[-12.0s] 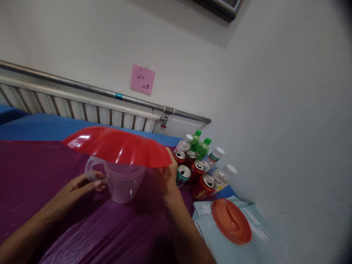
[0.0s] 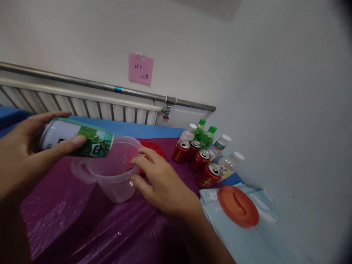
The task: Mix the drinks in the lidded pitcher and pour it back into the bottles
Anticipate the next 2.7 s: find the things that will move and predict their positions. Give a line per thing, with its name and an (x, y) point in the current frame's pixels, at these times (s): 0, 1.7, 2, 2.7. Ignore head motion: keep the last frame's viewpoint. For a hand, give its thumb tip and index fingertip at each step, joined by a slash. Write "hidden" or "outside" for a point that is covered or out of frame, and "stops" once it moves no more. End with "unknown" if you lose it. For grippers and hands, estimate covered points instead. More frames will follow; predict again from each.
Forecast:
right hand: (134, 176)/(128, 167) (138, 173)/(127, 163) (144, 174)/(130, 156) (185, 151)/(190, 142)

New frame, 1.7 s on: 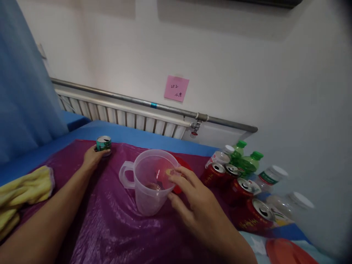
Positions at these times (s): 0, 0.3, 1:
right hand: (173, 193)/(164, 180) (179, 196)/(167, 173) (219, 176)/(225, 167)

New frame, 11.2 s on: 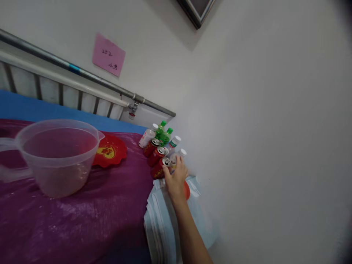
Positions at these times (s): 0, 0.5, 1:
red can with gold lettering: (160, 169) (160, 167) (71, 186)
right hand: (163, 165)/(173, 155) (158, 167)/(164, 158) (74, 190)/(97, 146)

